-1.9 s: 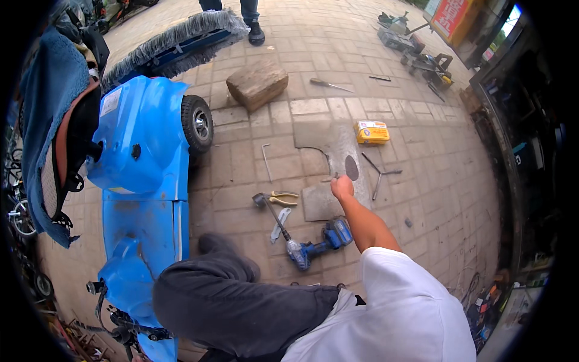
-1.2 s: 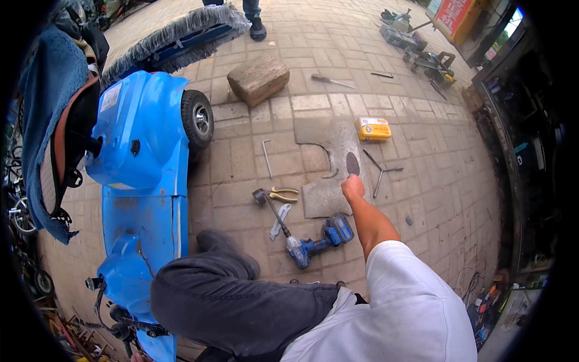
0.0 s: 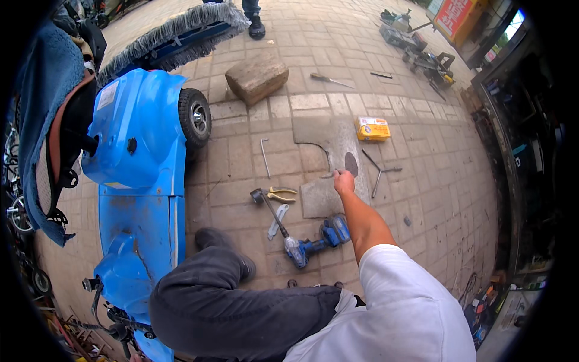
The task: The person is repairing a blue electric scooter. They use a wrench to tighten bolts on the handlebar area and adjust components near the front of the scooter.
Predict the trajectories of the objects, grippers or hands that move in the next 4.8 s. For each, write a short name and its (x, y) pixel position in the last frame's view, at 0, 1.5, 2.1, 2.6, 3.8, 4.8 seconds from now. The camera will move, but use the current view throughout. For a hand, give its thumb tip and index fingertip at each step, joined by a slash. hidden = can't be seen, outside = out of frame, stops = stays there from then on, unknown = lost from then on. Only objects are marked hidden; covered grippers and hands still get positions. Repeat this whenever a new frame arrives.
small dark metal wrench: (336, 174) (323, 154) (324, 174) (317, 167) (325, 142) (186, 222)
left hand: (136, 356)/(142, 357) (136, 357)/(138, 356) (136, 356)/(141, 355) (135, 356)/(139, 355) (129, 338)/(132, 337) (85, 329)/(87, 319)
right hand: (337, 170)/(340, 173) (318, 159)/(322, 163) (320, 176)/(323, 179) (316, 167)/(319, 169) (328, 140)/(330, 142) (57, 279)/(63, 283)

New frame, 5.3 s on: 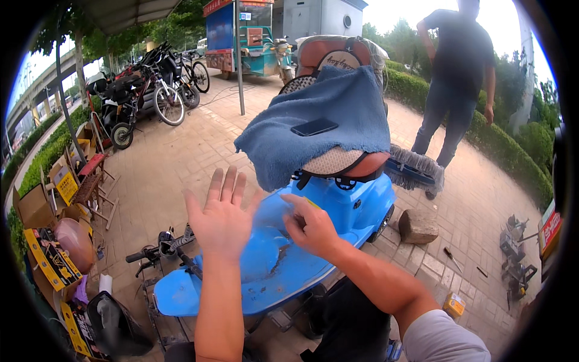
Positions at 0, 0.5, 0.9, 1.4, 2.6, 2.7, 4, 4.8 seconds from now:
small dark metal wrench: (299, 220) (297, 224) hidden hidden hidden hidden hidden (277, 241)
left hand: (185, 188)/(222, 169) (206, 202)/(242, 183) (201, 203)/(235, 192) (201, 205)/(236, 192) (215, 206)/(246, 198) (215, 206)/(247, 198) (223, 207)/(253, 202) (219, 207)/(248, 202)
right hand: (287, 218)/(285, 198) (285, 223)/(283, 196) (276, 246)/(262, 220) (277, 247)/(265, 221) (280, 240)/(267, 213) (280, 239)/(267, 213) (285, 243)/(272, 215) (276, 243)/(267, 232)

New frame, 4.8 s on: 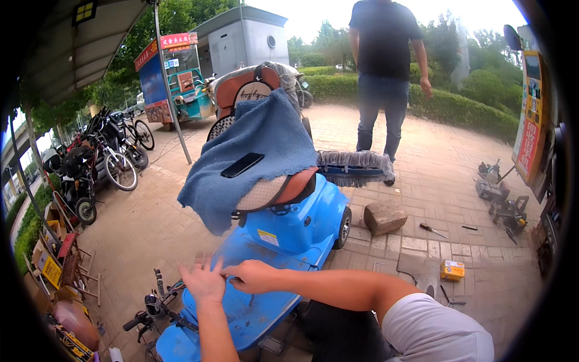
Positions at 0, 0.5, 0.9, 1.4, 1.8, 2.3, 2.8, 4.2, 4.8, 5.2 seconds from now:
small dark metal wrench: (233, 279) (231, 272) (243, 242) (234, 289) (237, 302) (223, 294) (226, 295) (231, 296) (218, 295) (210, 298)
left hand: (176, 262)/(201, 250) (175, 259)/(198, 248) (181, 255)/(201, 244) (221, 275)/(218, 271) (244, 303)/(240, 296) (220, 297)/(220, 299) (227, 299)/(225, 297) (230, 296)/(230, 300) (215, 297)/(216, 298) (208, 296)/(210, 300)
right hand: (233, 281)/(223, 273) (225, 276)/(228, 276) (232, 248)/(234, 248) (237, 292)/(235, 294) (245, 299)/(247, 300) (236, 295)/(232, 292) (240, 295)/(238, 294) (249, 292)/(241, 293) (238, 292)/(228, 292) (217, 299)/(216, 293)

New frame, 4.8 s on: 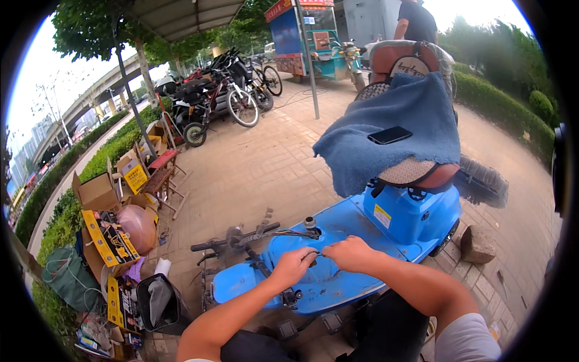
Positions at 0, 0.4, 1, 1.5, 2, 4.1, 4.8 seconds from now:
small dark metal wrench: (318, 254) (309, 254) (301, 257) (332, 252) (317, 258) (338, 259) (315, 250)
left hand: (315, 255)/(314, 256) (310, 252)/(308, 257) (302, 253)/(301, 260) (332, 249)/(331, 254) (318, 255)/(317, 257) (342, 262)/(340, 258) (313, 252)/(314, 246)
right hand: (339, 259)/(329, 255) (317, 258)/(319, 252) (306, 261)/(313, 254) (334, 258)/(344, 255) (320, 262)/(333, 260) unknown

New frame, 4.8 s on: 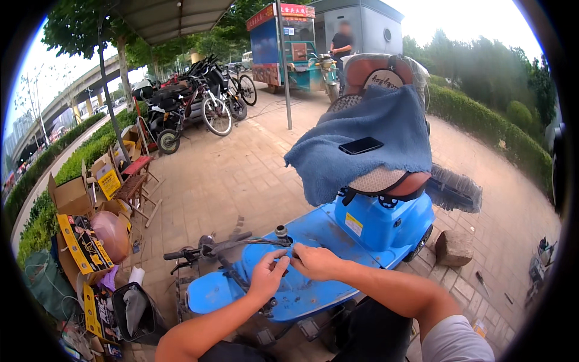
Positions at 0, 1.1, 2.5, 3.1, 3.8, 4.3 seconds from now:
small dark metal wrench: (289, 257) (299, 266) (317, 275) (325, 285) (323, 292) (322, 294)
left hand: (287, 259)/(287, 253) (296, 267)/(299, 269) (261, 290)/(258, 284) (239, 262)/(234, 260) (246, 264)/(241, 262) (250, 265)/(244, 262)
right hand: (292, 262)/(300, 257) (294, 250)/(301, 256) (321, 282)/(322, 280) (322, 288)/(324, 289) stops

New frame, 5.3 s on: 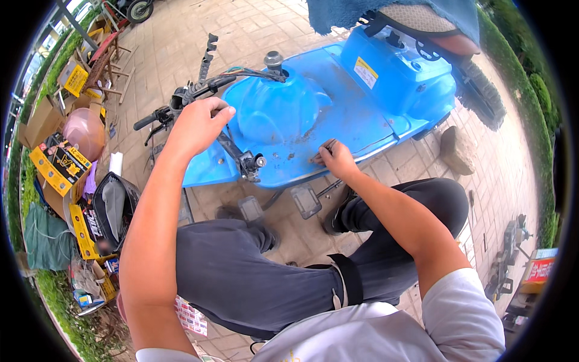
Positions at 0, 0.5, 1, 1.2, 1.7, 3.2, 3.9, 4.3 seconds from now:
small dark metal wrench: (323, 153) (321, 150) (319, 153) (313, 156) (322, 151) (320, 153) (327, 137) (320, 152)
left hand: (231, 112)/(223, 111) (231, 114)/(225, 113) (233, 115)/(225, 114) (233, 115)/(226, 113) (226, 118)/(220, 115) (236, 121)/(232, 118) (241, 120)/(236, 116) (236, 122)/(232, 118)

